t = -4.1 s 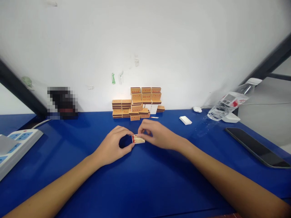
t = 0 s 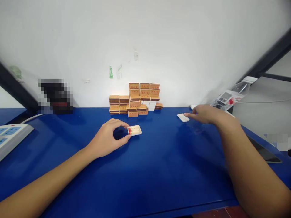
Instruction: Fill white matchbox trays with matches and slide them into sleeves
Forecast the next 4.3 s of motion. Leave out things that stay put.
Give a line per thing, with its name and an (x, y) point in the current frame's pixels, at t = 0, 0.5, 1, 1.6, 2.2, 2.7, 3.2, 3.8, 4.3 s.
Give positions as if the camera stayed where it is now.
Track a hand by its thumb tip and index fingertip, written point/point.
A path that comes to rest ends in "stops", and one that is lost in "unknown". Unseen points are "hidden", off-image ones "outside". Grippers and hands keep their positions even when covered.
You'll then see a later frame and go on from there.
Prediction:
white matchbox tray filled with matches: (135, 130) (134, 130) (134, 128) (131, 125) (133, 125) (132, 123) (131, 120) (128, 121) (126, 122)
orange matchbox sleeve: (159, 105) (159, 105) (160, 104) (159, 107) (144, 122) (144, 121) (142, 119) (133, 118) (131, 120)
left hand: (130, 136)/(130, 130) (129, 135)/(130, 129) (129, 134)/(130, 129) (126, 129)/(127, 124) (127, 130)/(129, 122) (128, 128)/(128, 119) (127, 126)/(126, 116) (130, 125)/(127, 114) (127, 125)/(126, 116)

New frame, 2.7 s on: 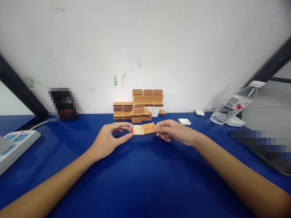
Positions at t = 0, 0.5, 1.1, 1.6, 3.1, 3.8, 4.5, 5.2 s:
white matchbox tray filled with matches: (137, 130) (136, 127) (133, 128) (130, 129) hidden hidden hidden hidden
orange matchbox sleeve: (149, 128) (147, 126) (138, 125) (136, 127) hidden hidden hidden hidden
left hand: (132, 135)/(132, 126) (131, 132)/(130, 122) (134, 131)/(132, 121) (131, 132)/(131, 123) (126, 114)/(124, 114) (138, 119)/(134, 122) (141, 120)/(137, 123) (142, 118)/(137, 118)
right hand: (154, 129)/(158, 135) (151, 124)/(152, 125) (150, 124)/(144, 113) (143, 133)/(141, 122) (146, 137)/(143, 139) (153, 128)/(151, 118) (154, 126)/(154, 114) (155, 126)/(155, 113)

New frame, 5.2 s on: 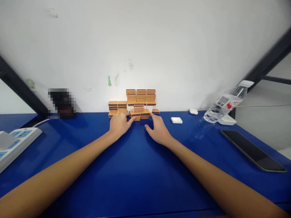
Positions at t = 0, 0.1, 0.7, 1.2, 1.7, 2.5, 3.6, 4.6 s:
left hand: (135, 117)/(131, 117) (135, 117)/(130, 116) (137, 118)/(131, 122) (131, 120)/(126, 123) (124, 131)/(122, 133) (121, 134)/(112, 139) stops
right hand: (147, 124)/(148, 112) (147, 125)/(148, 113) (147, 125)/(148, 114) (149, 124)/(150, 114) (145, 126)/(142, 123) (148, 127)/(154, 133) (147, 129)/(152, 135) (147, 129)/(152, 135)

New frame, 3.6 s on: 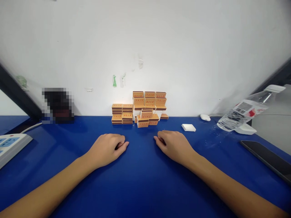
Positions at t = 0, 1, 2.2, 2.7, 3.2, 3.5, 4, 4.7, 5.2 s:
orange matchbox sleeve: (127, 115) (127, 115) (127, 115) (127, 115) (127, 115) (127, 118) (125, 118) (130, 150) (134, 154)
left hand: (127, 142)/(116, 149) (127, 143)/(116, 149) (127, 143)/(116, 149) (125, 136)/(115, 142) (129, 122)/(128, 116) (129, 124)/(126, 117) (126, 125)/(126, 117) (136, 157)/(135, 147) (140, 161)/(139, 141)
right hand: (157, 137)/(163, 144) (157, 137)/(163, 144) (157, 137)/(163, 145) (157, 138)/(163, 145) (157, 138)/(163, 145) (157, 137)/(163, 145) (157, 137)/(163, 145) (151, 136)/(161, 147) (138, 151)/(144, 157)

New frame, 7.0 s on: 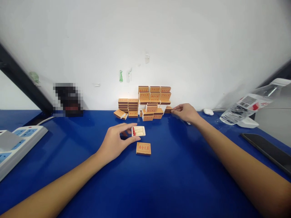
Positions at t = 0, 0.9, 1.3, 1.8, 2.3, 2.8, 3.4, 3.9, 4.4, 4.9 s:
white matchbox tray: (139, 131) (143, 134) (152, 123) stops
bunch of red-tipped matches: (138, 131) (143, 134) (152, 124) (151, 128) stops
left hand: (140, 137)/(138, 125) (141, 139)/(141, 124) (141, 136)/(141, 127) (143, 140)/(142, 135) (145, 146)/(144, 141) (146, 148)/(144, 142) stops
right hand: (171, 112)/(173, 112) (144, 129)/(145, 133) (155, 120)/(155, 123) (155, 123)/(155, 124) (155, 124)/(152, 123) (155, 123)/(154, 121) (155, 122)/(154, 122) stops

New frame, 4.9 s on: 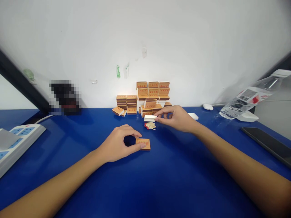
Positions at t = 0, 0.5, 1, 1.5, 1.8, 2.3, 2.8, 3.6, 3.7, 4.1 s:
white matchbox tray: (151, 118) (154, 125) (169, 111) (184, 114) (183, 116) (182, 116) (198, 113) stops
left hand: (144, 144)/(143, 138) (145, 144)/(142, 138) (145, 151)/(143, 137) (144, 155)/(144, 137) stops
right hand: (155, 119)/(154, 118) (159, 125)/(158, 125) (173, 110)/(174, 113) (188, 112)/(191, 115) (185, 114)/(186, 116) (187, 117)/(190, 117) (192, 113)/(191, 113) (148, 123)/(146, 122) (148, 123)/(146, 121) (153, 124)/(154, 125)

